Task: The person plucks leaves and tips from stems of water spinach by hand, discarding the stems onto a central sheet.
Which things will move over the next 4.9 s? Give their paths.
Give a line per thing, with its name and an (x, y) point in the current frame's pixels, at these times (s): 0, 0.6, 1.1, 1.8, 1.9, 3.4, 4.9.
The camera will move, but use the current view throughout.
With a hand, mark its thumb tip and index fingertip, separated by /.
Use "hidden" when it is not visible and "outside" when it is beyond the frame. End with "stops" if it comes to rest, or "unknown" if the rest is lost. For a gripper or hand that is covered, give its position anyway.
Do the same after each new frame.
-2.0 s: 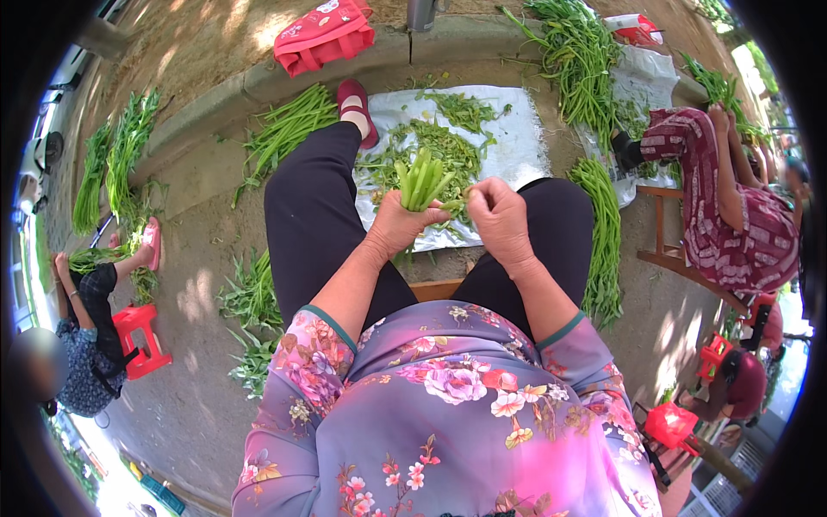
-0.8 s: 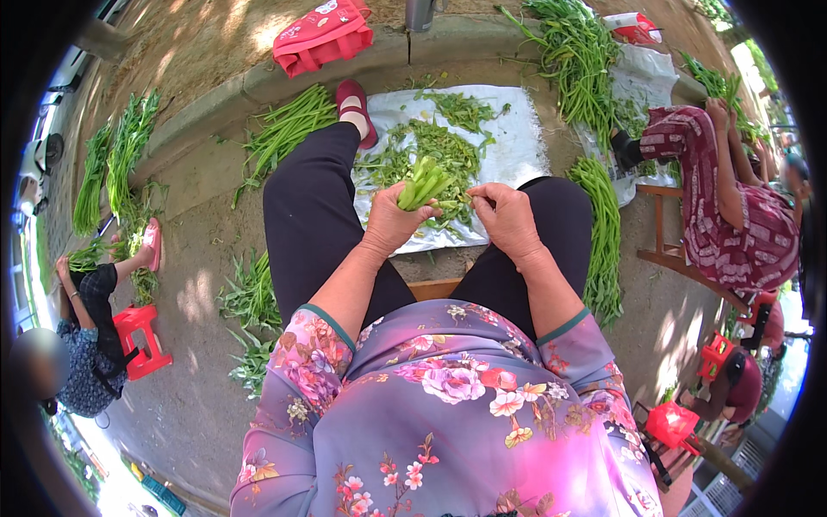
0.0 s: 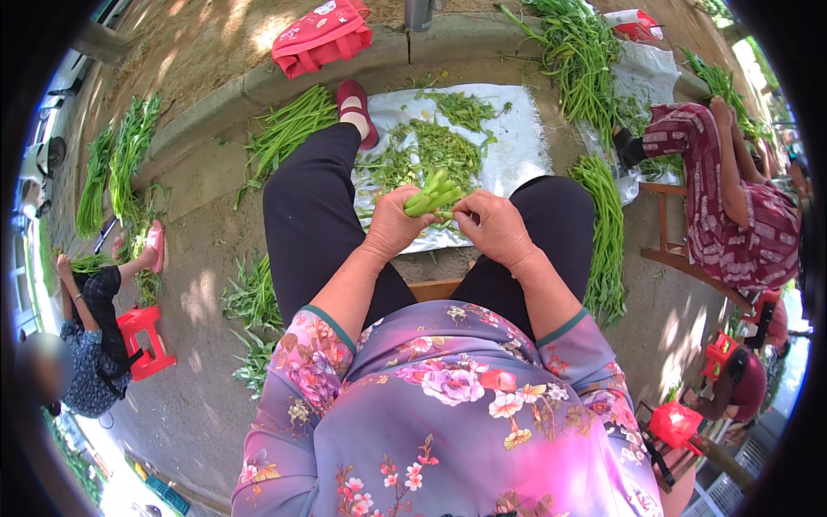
bunch of water spinach stems: (428, 199) (426, 204) (428, 201) (388, 189) (388, 190) (446, 195) (451, 202)
left hand: (436, 221)/(432, 208) (442, 224)/(437, 209) (441, 216)/(436, 201) (425, 190)/(419, 185) (422, 188)/(418, 183) (450, 216)/(444, 207) (455, 229)/(451, 217)
right hand: (460, 216)/(462, 215) (463, 213)/(467, 215) (467, 193)/(470, 200) (496, 171)/(494, 164) (491, 177)/(490, 163) (476, 205)/(479, 202) (484, 216)/(486, 217)

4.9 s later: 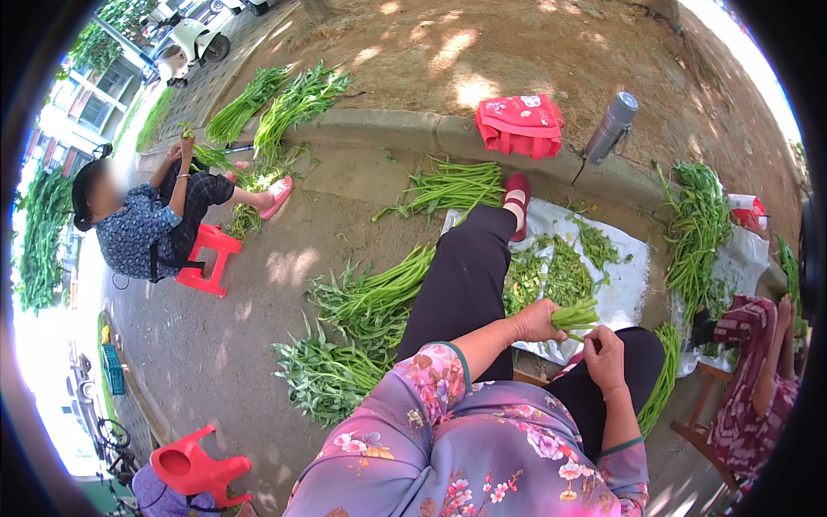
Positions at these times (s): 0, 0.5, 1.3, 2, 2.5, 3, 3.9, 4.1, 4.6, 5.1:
bunch of water spinach stems: (570, 318) (566, 301) (548, 291) (557, 306) (554, 297) (542, 288) (553, 299) (556, 303) (560, 314) (557, 315)
left hand: (563, 340)/(563, 330) (569, 328)/(570, 321) (563, 316)/(561, 310) (559, 328)/(561, 316) (561, 321)/(558, 315) (560, 307)/(555, 303) (566, 324)/(563, 321) (560, 329)/(559, 321) (557, 340)/(558, 332) (552, 341)/(554, 333)
right hand: (589, 340)/(591, 341) (609, 315)/(606, 319) (605, 319)/(602, 309) (585, 328)/(585, 328) (584, 317)/(582, 319) (595, 308)/(593, 311) (582, 316)/(582, 319) (582, 318)/(583, 324) (588, 329)/(585, 325) (583, 348)/(583, 347)

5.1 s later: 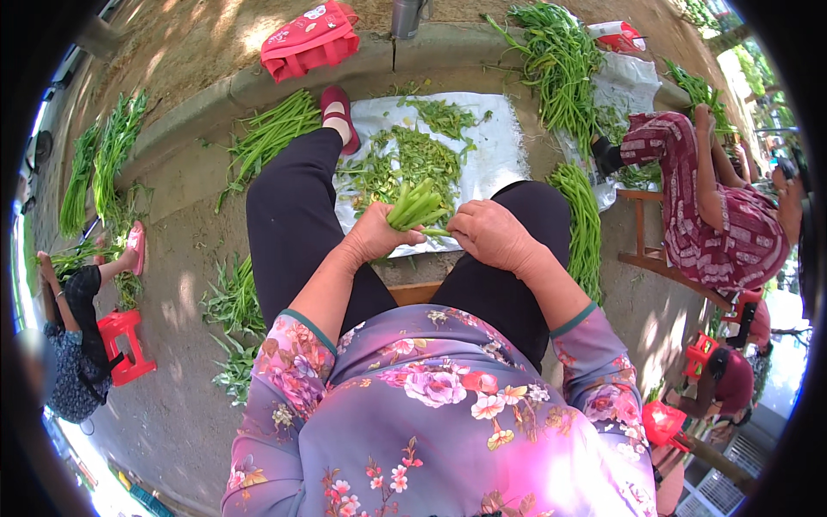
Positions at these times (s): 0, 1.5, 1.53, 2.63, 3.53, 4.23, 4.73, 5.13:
bunch of water spinach stems: (412, 211) (392, 196) (392, 196) (396, 192) (413, 201) (412, 203) (402, 195) (394, 195)
left hand: (421, 240)/(420, 230) (422, 215)/(418, 206) (423, 215)/(418, 206) (415, 212)/(410, 200) (418, 222)/(409, 209) (415, 218)/(406, 209) (411, 212)/(403, 205) (413, 214)/(411, 205)
right hand: (458, 233)/(459, 231) (453, 193)/(454, 199) (455, 190)/(455, 197) (440, 209)/(442, 202) (444, 210)/(445, 208) (457, 213)/(460, 211) (482, 197)/(484, 195) (477, 203)/(478, 202)

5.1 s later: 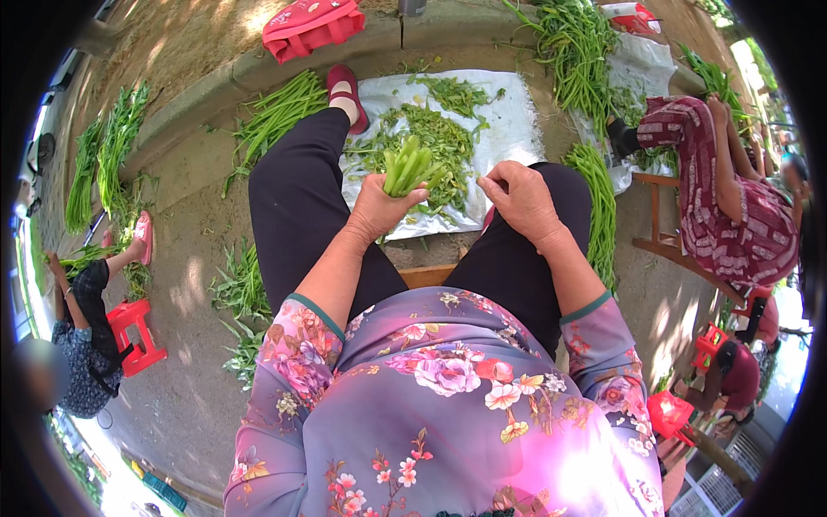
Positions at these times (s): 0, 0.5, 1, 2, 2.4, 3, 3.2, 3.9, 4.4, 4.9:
left hand: (425, 195)/(423, 185) (432, 201)/(431, 197) (434, 205)/(431, 200) (433, 209)/(427, 197) (429, 207)/(424, 196) (427, 202)/(422, 192) (422, 201)/(420, 192) (421, 188)/(420, 183) (422, 204)/(420, 198) (424, 210)/(422, 203)
right hand: (493, 184)/(493, 183) (466, 179)/(458, 171) (460, 182)/(454, 181) (462, 185)/(462, 186) (472, 177)/(475, 175) (472, 176)/(476, 174) (468, 175)/(474, 173) (521, 142)/(512, 138) (476, 170)/(466, 164) (480, 199)/(480, 198)

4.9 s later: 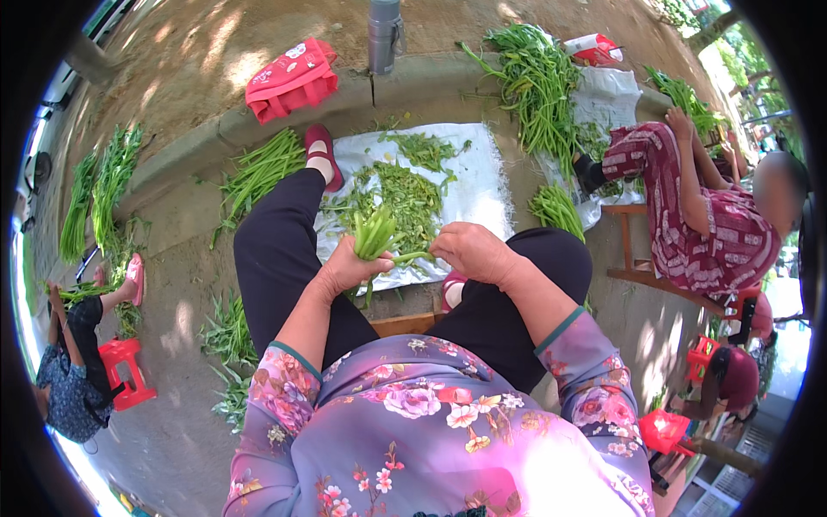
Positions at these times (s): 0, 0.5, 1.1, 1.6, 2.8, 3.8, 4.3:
left hand: (390, 267)/(389, 260) (389, 267)/(387, 260) (387, 255)/(385, 246) stops
right hand: (439, 254)/(439, 253) (437, 253)/(442, 252) (434, 213)/(433, 219) (443, 208)/(436, 200) (438, 203)/(434, 204) (422, 224)/(422, 217) (426, 232)/(428, 229)

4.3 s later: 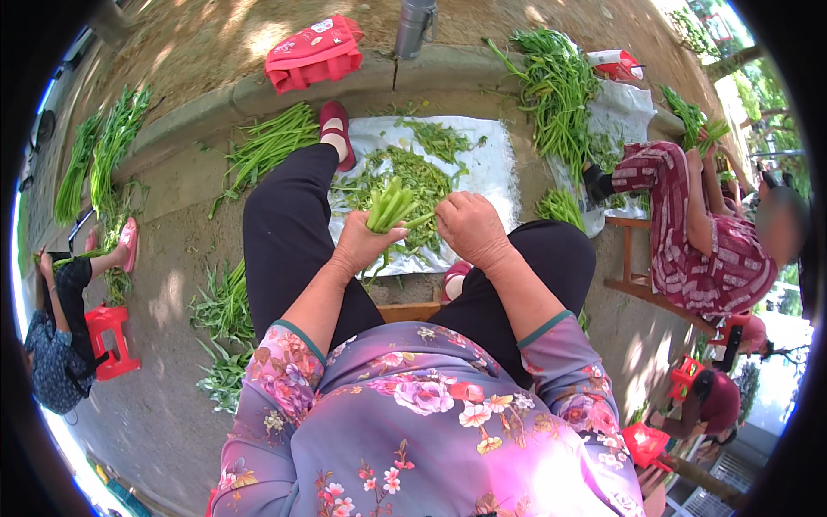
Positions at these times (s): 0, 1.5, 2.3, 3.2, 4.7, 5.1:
bunch of water spinach stems: (386, 213) (385, 210) (393, 214) (391, 213) (378, 217) (355, 217)
left hand: (404, 233)/(400, 225) (405, 231)/(401, 223) (406, 234)/(401, 229) (403, 236)/(401, 232) (395, 238)/(393, 230) (376, 202)/(376, 201)
right hand: (444, 219)/(446, 216) (437, 210)/(433, 207) (445, 221)/(449, 219) (443, 229)/(439, 217) (438, 228)/(442, 230) (478, 175)/(469, 183)

